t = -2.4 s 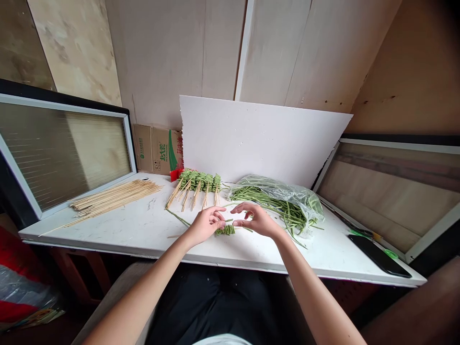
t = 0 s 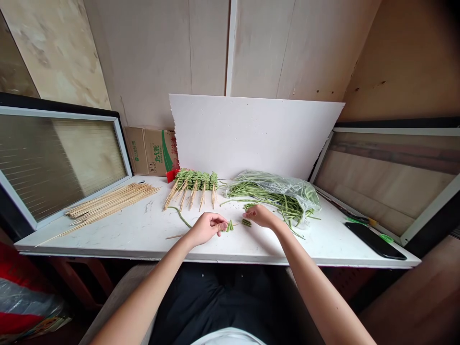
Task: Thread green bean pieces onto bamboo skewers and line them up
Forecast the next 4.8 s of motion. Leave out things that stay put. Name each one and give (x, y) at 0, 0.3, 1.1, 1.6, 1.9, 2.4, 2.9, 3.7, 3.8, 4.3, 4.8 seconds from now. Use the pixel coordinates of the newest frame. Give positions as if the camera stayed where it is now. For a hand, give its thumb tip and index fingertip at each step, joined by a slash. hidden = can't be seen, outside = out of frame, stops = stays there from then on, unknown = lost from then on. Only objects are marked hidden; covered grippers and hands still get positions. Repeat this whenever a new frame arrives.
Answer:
left hand: (230, 224)/(228, 226) (228, 221)/(224, 208) (224, 218)/(226, 218) (226, 217)/(227, 220) (229, 218)/(228, 218) (229, 221)/(228, 219) (225, 220)/(225, 221) (225, 219)/(224, 221) (223, 214)/(223, 215) (224, 217)/(225, 217) (225, 223)/(225, 213)

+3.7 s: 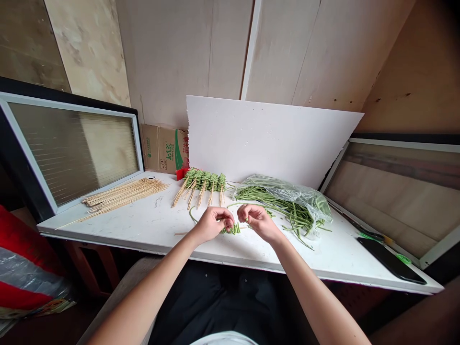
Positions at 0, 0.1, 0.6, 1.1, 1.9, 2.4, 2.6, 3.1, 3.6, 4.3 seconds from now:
left hand: (235, 220)/(233, 223) (233, 216)/(232, 216) (233, 218)/(233, 219) (234, 225)/(233, 215) (233, 220)/(231, 219) (230, 227)/(233, 229) (231, 231)/(233, 234) (237, 233)/(231, 236) (237, 225)/(235, 228) (234, 225)/(234, 221)
right hand: (244, 218)/(244, 221) (243, 214)/(243, 216) (251, 219)/(256, 224) (252, 214)/(252, 217) (239, 220)/(238, 215) (237, 222)/(235, 227) (235, 228)/(234, 232) (234, 232)/(235, 233) (244, 219)/(247, 221) (247, 215)/(245, 218)

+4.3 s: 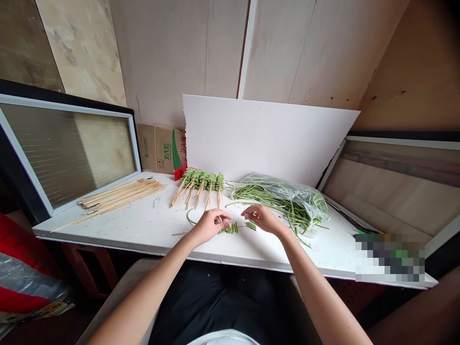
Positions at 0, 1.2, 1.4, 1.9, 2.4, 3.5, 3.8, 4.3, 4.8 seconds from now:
long green bean: (196, 223) (201, 224) (201, 223) (202, 223) (218, 215) (209, 220) (210, 221) (200, 230) (199, 235)
left hand: (231, 224)/(232, 220) (231, 224)/(229, 222) (230, 225)/(229, 221) (228, 223)/(230, 225) (235, 216)/(232, 218) (236, 224)/(231, 227) (238, 228)/(232, 229) (234, 226)/(233, 225) (237, 229)/(232, 222)
right hand: (245, 215)/(243, 218) (229, 222)/(229, 222) (231, 220)/(228, 222) (233, 218)/(229, 222) (242, 207)/(242, 209) (251, 221)/(253, 222) (253, 223)/(253, 223) (252, 221)/(251, 220) (239, 233)/(236, 227)

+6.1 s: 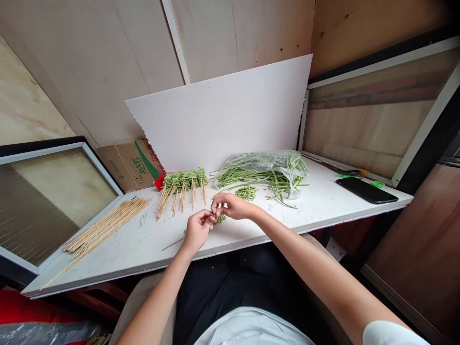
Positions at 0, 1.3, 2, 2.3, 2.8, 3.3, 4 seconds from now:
long green bean: (201, 223) (197, 220) (194, 218) (198, 217) (201, 217) (203, 217) (208, 216)
left hand: (217, 215)/(216, 218) (211, 212)/(209, 211) (211, 210)/(210, 210) (213, 211)/(213, 208) (215, 214)/(216, 210) (218, 216)/(214, 208) (216, 214)/(215, 213)
right hand: (218, 212)/(214, 215) (217, 207)/(210, 211) (212, 202)/(214, 202) (230, 198)/(236, 200) (236, 199)/(245, 205) (221, 220)/(218, 213) (216, 214)/(215, 210)

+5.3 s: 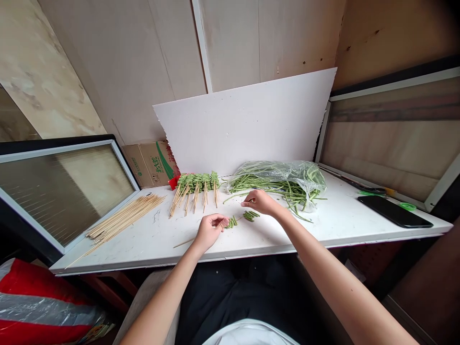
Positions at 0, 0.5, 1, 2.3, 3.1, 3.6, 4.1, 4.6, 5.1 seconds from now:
long green bean: (216, 224) (217, 225) (218, 225) (220, 222) (219, 228) (219, 236) (218, 226) (219, 234) (220, 233)
left hand: (231, 219)/(230, 222) (233, 221)/(232, 224) (232, 223)/(231, 217) (230, 219)/(229, 220) (231, 216)/(232, 221) (233, 219)/(233, 223) (233, 220)/(232, 221) (234, 222)/(231, 217) (234, 221)/(223, 212)

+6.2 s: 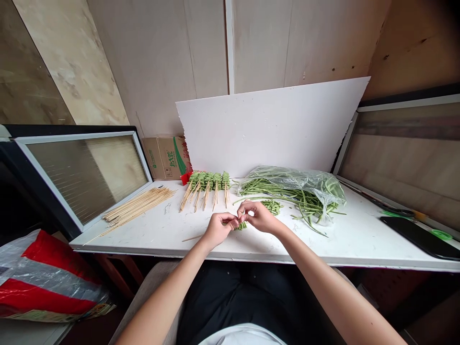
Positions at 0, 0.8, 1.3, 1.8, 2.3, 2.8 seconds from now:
right hand: (239, 217)/(238, 220) (263, 211)/(269, 216) (268, 215)/(275, 220) (265, 215)/(271, 220) (260, 214)/(265, 220) (254, 211)/(258, 216)

